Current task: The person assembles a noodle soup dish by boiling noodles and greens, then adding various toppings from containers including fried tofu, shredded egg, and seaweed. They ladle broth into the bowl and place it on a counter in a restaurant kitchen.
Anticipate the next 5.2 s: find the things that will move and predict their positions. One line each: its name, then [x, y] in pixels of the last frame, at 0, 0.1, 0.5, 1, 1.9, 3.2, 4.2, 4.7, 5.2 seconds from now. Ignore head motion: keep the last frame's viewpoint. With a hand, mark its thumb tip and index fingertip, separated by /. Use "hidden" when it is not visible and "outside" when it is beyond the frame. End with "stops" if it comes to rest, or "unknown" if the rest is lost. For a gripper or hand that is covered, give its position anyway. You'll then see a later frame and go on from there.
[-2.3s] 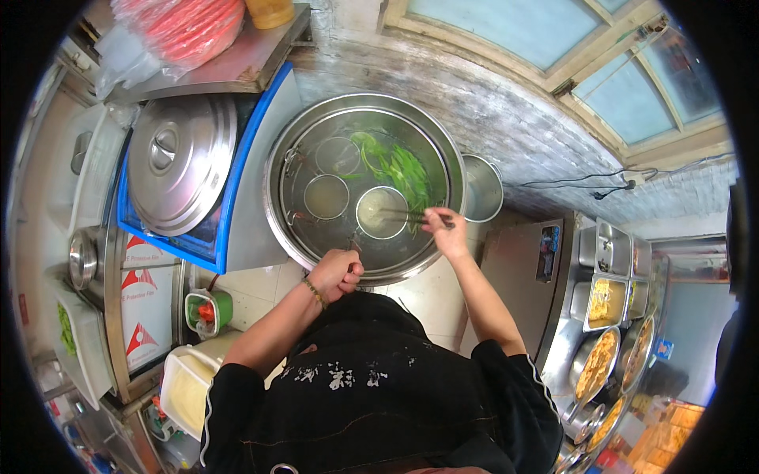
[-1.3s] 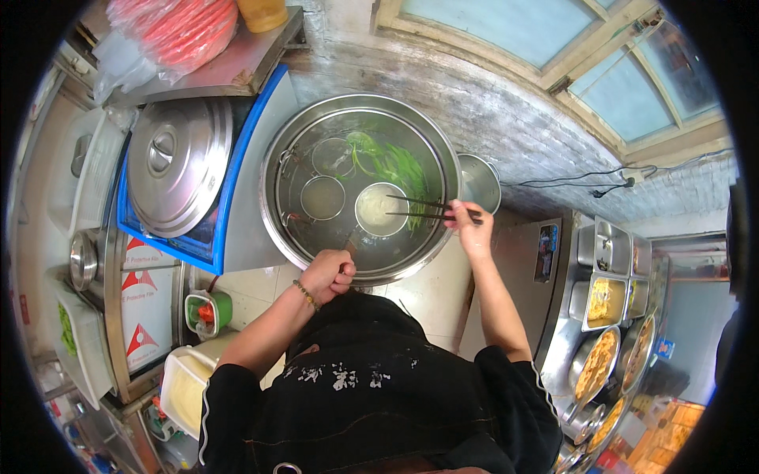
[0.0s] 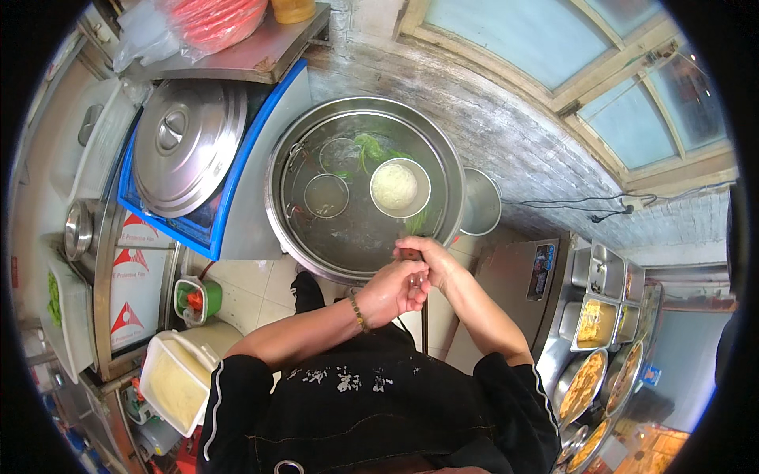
long dark chopsticks: [425, 310] [433, 313] [429, 295] [421, 302] [401, 320] [425, 286] [358, 235] [146, 184] [111, 172]
metal noodle strainer basket: [400, 188] [395, 191] [376, 213] [393, 203] [379, 177] [394, 212] [268, 73] [90, 127] [71, 164]
portion of white noodles: [396, 187] [394, 190] [377, 216] [395, 205] [394, 179] [397, 203] [242, 212] [148, 214] [135, 256]
steel serving bowl: [78, 230] [78, 230] [78, 230] [78, 230] [82, 236] [313, 257] [226, 222] [135, 220] [121, 257]
left hand: [424, 262]/[432, 270] [420, 265]/[429, 278] [260, 265]/[269, 262] [100, 247]/[106, 250] [77, 254]/[81, 256] [286, 254]/[289, 245] [207, 239]/[212, 220] [136, 243]/[138, 230] [130, 284]/[129, 273]
right hand: [399, 236]/[399, 250] [408, 239]/[408, 248] [406, 230]/[408, 234] [447, 236]/[449, 243] [448, 241]/[457, 251] [415, 285]/[416, 294] [332, 287]/[342, 280] [148, 214]/[153, 210] [73, 150]/[86, 156]

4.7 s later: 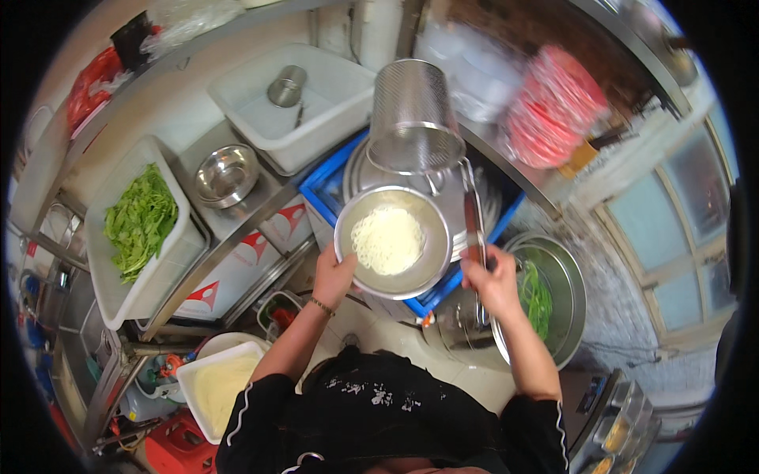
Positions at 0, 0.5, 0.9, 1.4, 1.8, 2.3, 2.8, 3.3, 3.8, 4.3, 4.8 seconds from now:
long dark chopsticks: [476, 237] [366, 167] [524, 210] [601, 329] [559, 326] [562, 330] [586, 338] [616, 340] [599, 351] [611, 350] [609, 340]
metal noodle strainer basket: [414, 118] [291, 108] [306, 107] stops
portion of white noodles: [387, 239] [313, 259] [385, 254] [476, 283] [465, 304] [484, 312] [490, 318] [510, 318] [531, 314] [519, 309] [494, 311]
steel serving bowl: [393, 242] [315, 256] [393, 255] [486, 285] [487, 306] [504, 314] [504, 320] [519, 321] [541, 316] [531, 311] [512, 311]
bunch of boiled greens: [536, 299] [536, 299] [536, 299] [536, 299] [536, 299] [545, 301] [574, 301] [604, 298] [542, 314] [527, 306] [496, 308]
left hand: [353, 257]/[355, 244] [289, 283]/[288, 269] [347, 266]/[352, 254] [443, 286]/[448, 270] [436, 314]/[438, 296] [454, 317]/[459, 301] [460, 316]/[464, 306] [490, 316]/[490, 310] [517, 314]/[518, 306] [501, 313]/[505, 305] [473, 313]/[477, 303]
right hand: [465, 262]/[463, 260] [328, 103]/[334, 123] [554, 173]/[513, 186] [605, 337]/[603, 334] [561, 324]/[559, 326] [576, 346]/[569, 344] [601, 362]/[594, 358] [634, 368]/[626, 362] [618, 361]/[610, 359] [623, 357]/[616, 354] [621, 347]/[615, 346]

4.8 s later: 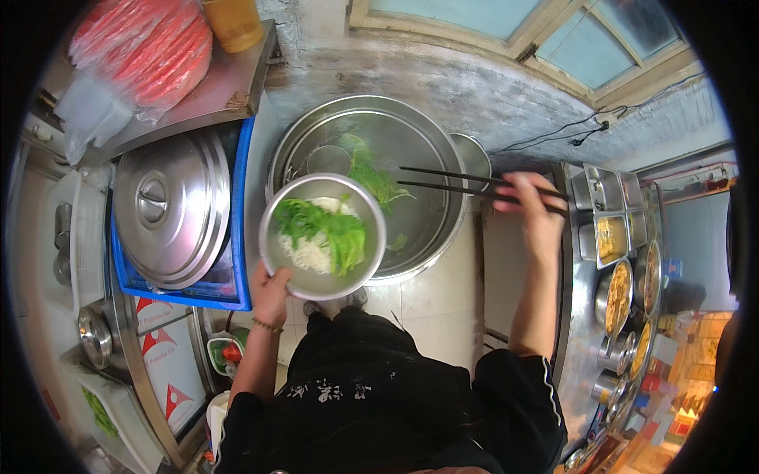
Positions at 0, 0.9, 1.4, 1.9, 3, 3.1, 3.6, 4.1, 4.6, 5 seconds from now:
long dark chopsticks: [483, 187] [420, 144] [494, 157] [467, 216] outside outside hidden hidden hidden hidden
portion of white noodles: [313, 243] [294, 269] [332, 225] [340, 213] [258, 226] [270, 227] [476, 261] [543, 266] [579, 252] [583, 266]
steel serving bowl: [323, 236] [300, 266] [342, 216] [350, 202] [263, 221] [276, 225] [481, 262] [545, 268] [582, 259] [586, 270]
bunch of boiled greens: [324, 230] [302, 261] [342, 209] [358, 199] [277, 221] [289, 225] [483, 264] [545, 274] [584, 264] [588, 275]
boiled lettuce leaf: hidden [374, 144] [405, 136] [339, 193] [250, 214] [261, 218] [478, 247] [547, 255] [584, 247] [589, 257]
left hand: [288, 270]/[285, 255] [272, 306]/[267, 290] [312, 246]/[311, 234] [314, 232]/[314, 218] [227, 256]/[229, 235] [235, 255]/[240, 236] [442, 266]/[450, 248] [525, 262]/[529, 251] [570, 238]/[575, 233] [575, 249]/[580, 246]
right hand: [520, 176]/[508, 178] [443, 134]/[438, 139] [551, 156]/[535, 156] [506, 215]/[495, 209] [271, 7]/outside [354, 77]/[372, 77] [598, 320]/[601, 328] [604, 333]/[610, 336] [614, 347]/[616, 353] [607, 350]/[610, 348]

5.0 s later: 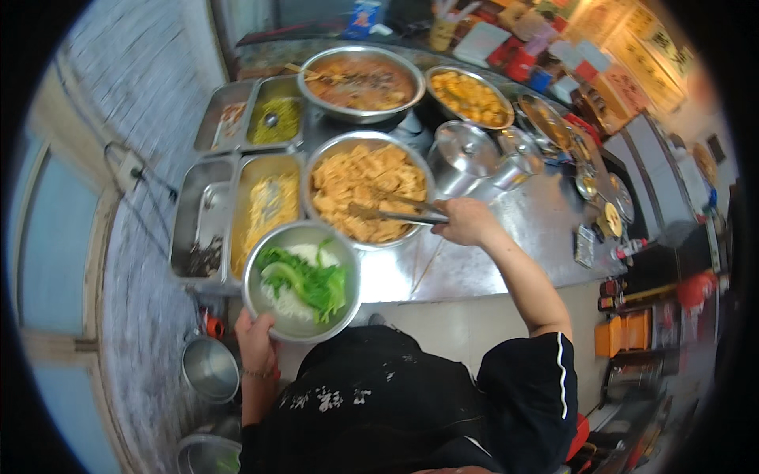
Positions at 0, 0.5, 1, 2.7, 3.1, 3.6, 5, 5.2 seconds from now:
portion of white noodles: [296, 290] [307, 281] [312, 264] [315, 246] [294, 259] [275, 263] [284, 286] [262, 319]
steel serving bowl: [302, 281] [310, 272] [318, 251] [325, 225] [301, 232] [283, 237] [296, 261] [273, 294]
bunch of boiled greens: [310, 278] [319, 271] [325, 248] [331, 227] [306, 234] [291, 240] [300, 261] [279, 295]
boiled lettuce leaf: [285, 276] [293, 270] [300, 247] hidden hidden hidden hidden hidden
metal serving tongs: [401, 210] [399, 197] [416, 190] [396, 198] [355, 221] [344, 217] [337, 215] [314, 196]
portion of fried tofu sheets: hidden hidden [376, 184] [324, 226] [298, 235] [278, 244] [289, 263] [264, 297]
left hand: [269, 317]/[268, 299] [282, 311]/[278, 294] [288, 288]/[286, 273] [302, 258]/[299, 245] [283, 274]/[278, 261] [266, 275]/[260, 262] [272, 299]/[266, 284] [251, 334]/[242, 319]
right hand: [436, 231]/[436, 211] [429, 217]/[435, 206] [450, 211]/[446, 194] [442, 229]/[435, 198] [409, 239]/[393, 199] [398, 243]/[387, 212] [399, 223]/[390, 198] [368, 201]/[361, 186]

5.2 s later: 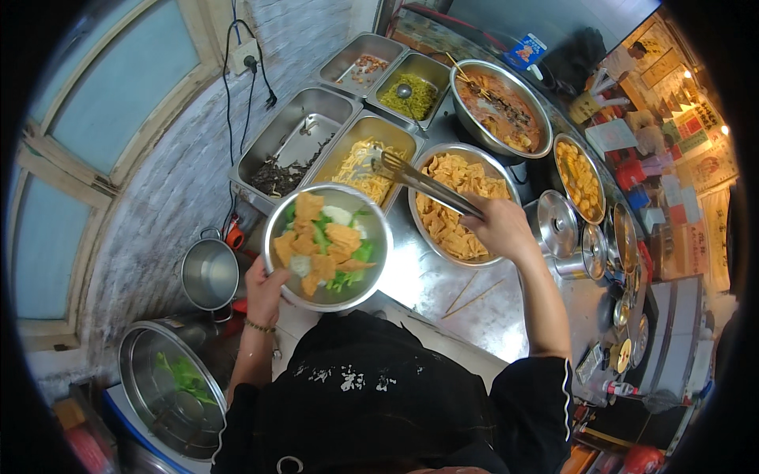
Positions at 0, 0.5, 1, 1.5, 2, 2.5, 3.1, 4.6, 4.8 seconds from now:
portion of white noodles: [302, 263] [240, 281] [251, 265] [267, 249] [217, 281] [216, 277] [220, 270] [306, 214] [304, 197]
steel serving bowl: [327, 246] [255, 257] [268, 243] [286, 225] [225, 255] [225, 251] [231, 245] [330, 192] [328, 177]
bunch of boiled greens: [332, 251] [262, 259] [275, 246] [300, 236] [243, 263] [244, 259] [251, 251] [352, 207] [350, 192]
metal serving tongs: [429, 187] [371, 177] [388, 185] [349, 198] [301, 166] [308, 146] [304, 163] [449, 215] [449, 215]
portion of fried tofu sheets: [318, 244] [246, 256] [260, 244] [274, 222] [218, 260] [218, 258] [222, 250] [312, 198] [310, 181]
portion of yellow shredded egg: hidden [336, 184] [345, 180] [277, 208] [225, 241] [225, 237] [231, 230] [339, 174] [337, 158]
portion of dark seaweed strips: hidden hidden hidden hidden hidden hidden [284, 175] [328, 185] [325, 170]
left hand: [283, 270]/[283, 251] [226, 292]/[224, 278] [236, 276]/[235, 257] [253, 256]/[251, 240] [206, 293]/[202, 282] [206, 289]/[203, 277] [208, 281]/[207, 268] [291, 222]/[291, 204] [284, 205]/[286, 188]
right hand: [469, 221]/[469, 204] [416, 186]/[416, 176] [431, 207]/[427, 196] [417, 227]/[407, 192] [338, 170]/[339, 159] [350, 162]/[346, 158] [339, 164]/[335, 154] [462, 197]/[473, 175] [415, 150]/[425, 133]

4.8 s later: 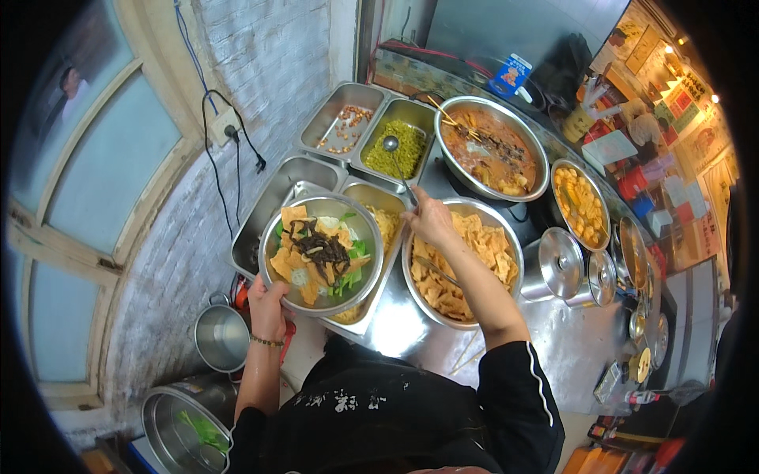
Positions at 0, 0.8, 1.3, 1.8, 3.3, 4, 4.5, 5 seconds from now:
portion of white noodles: [300, 276] [296, 223] [308, 203] [262, 213] hidden hidden [479, 260] [514, 240]
steel serving bowl: [321, 254] [317, 205] [328, 185] [278, 194] [338, 201] [405, 236] [502, 250] [532, 235]
bunch of boiled greens: [345, 267] [337, 220] [348, 200] [298, 204] [357, 222] [425, 260] [514, 272] [541, 259]
metal serving tongs: [444, 273] [444, 273] [444, 273] [444, 273] [458, 268] [528, 267] [598, 239] [602, 234]
portion of fried tofu sheets: [305, 260] [304, 207] [317, 188] [265, 198] [320, 199] [389, 234] [491, 245] [523, 232]
portion of yellow shredded egg: [328, 233] [328, 189] hidden hidden hidden hidden hidden hidden
portion of dark seaweed strips: [318, 246] [319, 197] [332, 179] [280, 188] [340, 204] [406, 238] [504, 254] [537, 240]
small metal ladle: [390, 143] [379, 167] [341, 152] [343, 152] [387, 144] stops
scoop of chopped green pickles: hidden [375, 161] [331, 143] [276, 176] [346, 183] [417, 215] [509, 231] [539, 220]
scoop of peanuts: hidden hidden hidden [334, 147] [334, 191] [407, 223] [502, 239] [534, 225]
left hand: [282, 286]/[282, 269] [281, 224]/[285, 215] [295, 204]/[298, 196] [250, 217]/[250, 207] [295, 214]/[298, 200] [362, 252]/[366, 238] [466, 257]/[471, 244] [505, 234]/[508, 227]
right hand: [408, 209]/[418, 189] [428, 171]/[423, 176] [424, 168]/[417, 166] [358, 147]/[358, 149] [462, 281]/[482, 248] [540, 296]/[547, 275] [600, 260]/[604, 258] [604, 256]/[602, 257]

